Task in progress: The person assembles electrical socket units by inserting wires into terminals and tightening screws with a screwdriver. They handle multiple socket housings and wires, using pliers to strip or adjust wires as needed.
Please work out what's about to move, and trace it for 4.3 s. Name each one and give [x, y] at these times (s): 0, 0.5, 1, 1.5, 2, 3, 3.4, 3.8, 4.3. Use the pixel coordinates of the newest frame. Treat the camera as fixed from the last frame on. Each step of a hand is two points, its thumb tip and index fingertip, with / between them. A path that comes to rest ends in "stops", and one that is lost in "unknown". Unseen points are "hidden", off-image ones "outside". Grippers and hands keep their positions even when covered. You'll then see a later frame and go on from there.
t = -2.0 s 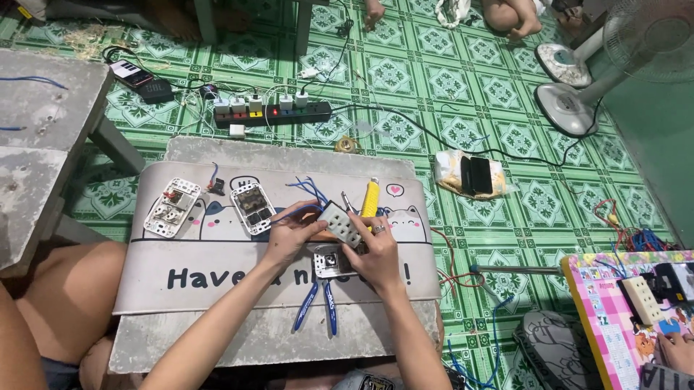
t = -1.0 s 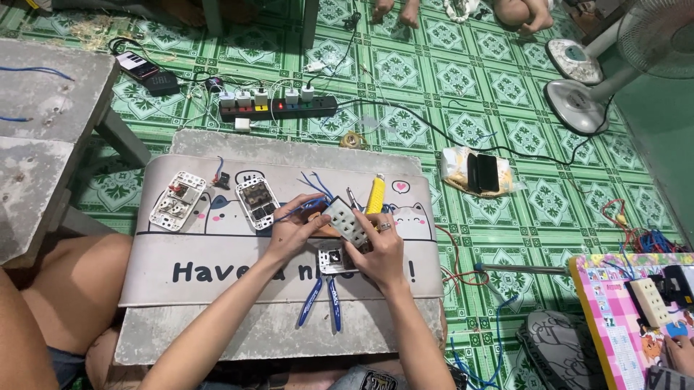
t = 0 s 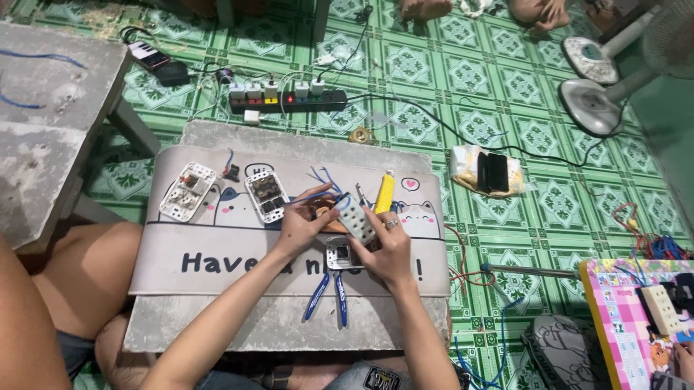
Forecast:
grey three-outlet socket with blue wires: [356, 220] [358, 217] [416, 200] [409, 204] [397, 203] [398, 206] [396, 220] stops
short blue wire: [312, 199] [322, 191] [389, 154] [394, 164] [367, 165] [361, 168] stops
left hand: [342, 216]/[333, 183] [341, 218]/[334, 186] [339, 215]/[344, 206] [345, 215]/[349, 211] [344, 215]/[350, 213] [340, 220]/[347, 217] [344, 225]/[347, 224] [339, 226]/[340, 225] [349, 227]/[338, 228]
right hand: [350, 237]/[365, 208] [352, 233]/[371, 206] [402, 210]/[425, 194] [397, 217]/[419, 206] [392, 218]/[405, 196] [388, 214]/[409, 194] [273, 299]/[271, 278] [182, 386]/[189, 373] outside

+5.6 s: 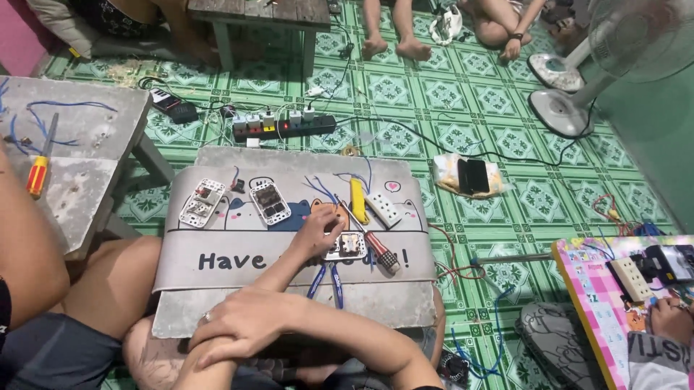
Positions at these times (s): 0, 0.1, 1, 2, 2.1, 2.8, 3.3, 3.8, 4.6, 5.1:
grey three-outlet socket with blue wires: [383, 209] [383, 209] [383, 209] [383, 209] [383, 209] [383, 209] [383, 209] [390, 214] [394, 219] [396, 224]
white socket housing with brown insert: [345, 246] [345, 246] [345, 246] [345, 246] [345, 246] [345, 246] [345, 246] [345, 246] [334, 236] [315, 230]
white socket housing with dark inserts: [270, 204] [270, 204] [270, 204] [270, 204] [270, 204] [271, 209] [294, 216] [311, 217] [294, 217] [294, 217]
short blue wire: [349, 175] [349, 175] [349, 175] [349, 175] [349, 175] [349, 175] [349, 175] [349, 175] [358, 194] [368, 204]
left hand: [342, 224]/[335, 227] [341, 223]/[334, 228] [340, 220]/[333, 215] [256, 200]/[289, 172] [257, 203]/[289, 175] [278, 215]/[259, 201] [301, 224]/[290, 192] [304, 226]/[304, 198] [332, 250]/[317, 205] [302, 216]/[311, 203]
right hand: [208, 354]/[201, 346] [219, 331]/[215, 329] [272, 259]/[283, 253] [300, 252]/[293, 217] [306, 250]/[305, 208] [351, 222]/[343, 211] [370, 222]/[355, 209] [388, 230]/[398, 205] [385, 226]/[396, 204] [389, 231]/[397, 204]

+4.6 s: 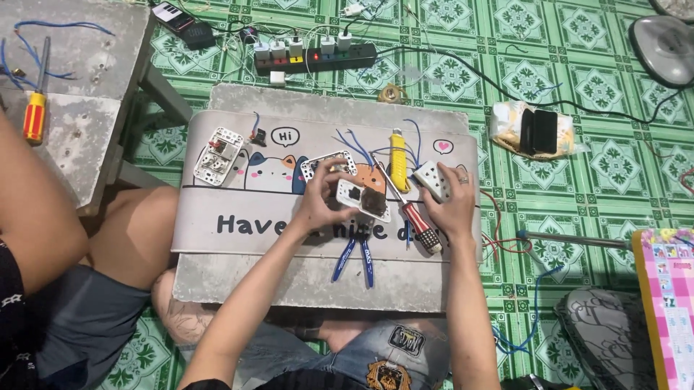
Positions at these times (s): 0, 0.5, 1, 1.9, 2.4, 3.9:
white socket housing with brown insert: [363, 199] [342, 190] [335, 186] [341, 188] stops
short blue wire: [395, 149] [407, 164] [400, 169] [401, 181] [395, 167] [368, 208]
left hand: [360, 214]/[347, 160] [329, 173]/[340, 156] [320, 163]/[351, 166] [329, 172]/[348, 167] [336, 176]/[352, 169] [339, 191]/[347, 157]
right hand: [422, 188]/[438, 164] [426, 194]/[440, 166] [421, 191]/[431, 170] [411, 193]/[414, 187] [409, 176]/[405, 170] [367, 198]/[368, 194]

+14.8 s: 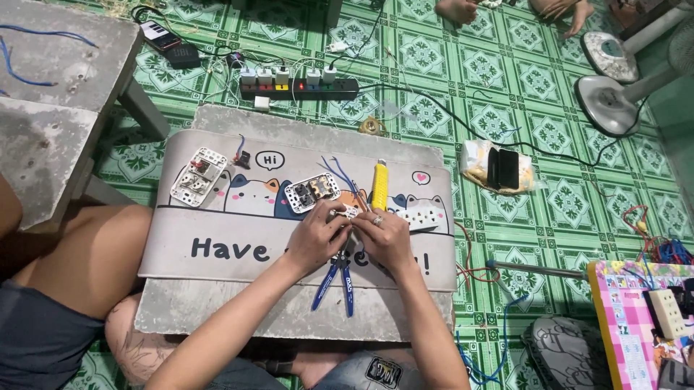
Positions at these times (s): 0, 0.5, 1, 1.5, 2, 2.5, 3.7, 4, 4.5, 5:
white socket housing with brown insert: [347, 226] [344, 227] [344, 227] [342, 228] [336, 230] [336, 229] [331, 222] [331, 223] [333, 224] [336, 224]
left hand: [350, 225]/[344, 225] [348, 226]/[343, 225] [351, 224]/[344, 224] [343, 221]/[340, 221] [340, 224]/[333, 195] [343, 223]/[330, 194] [329, 208]/[322, 188] [331, 210]/[323, 189] [339, 218]/[330, 196] [341, 217]/[336, 194]

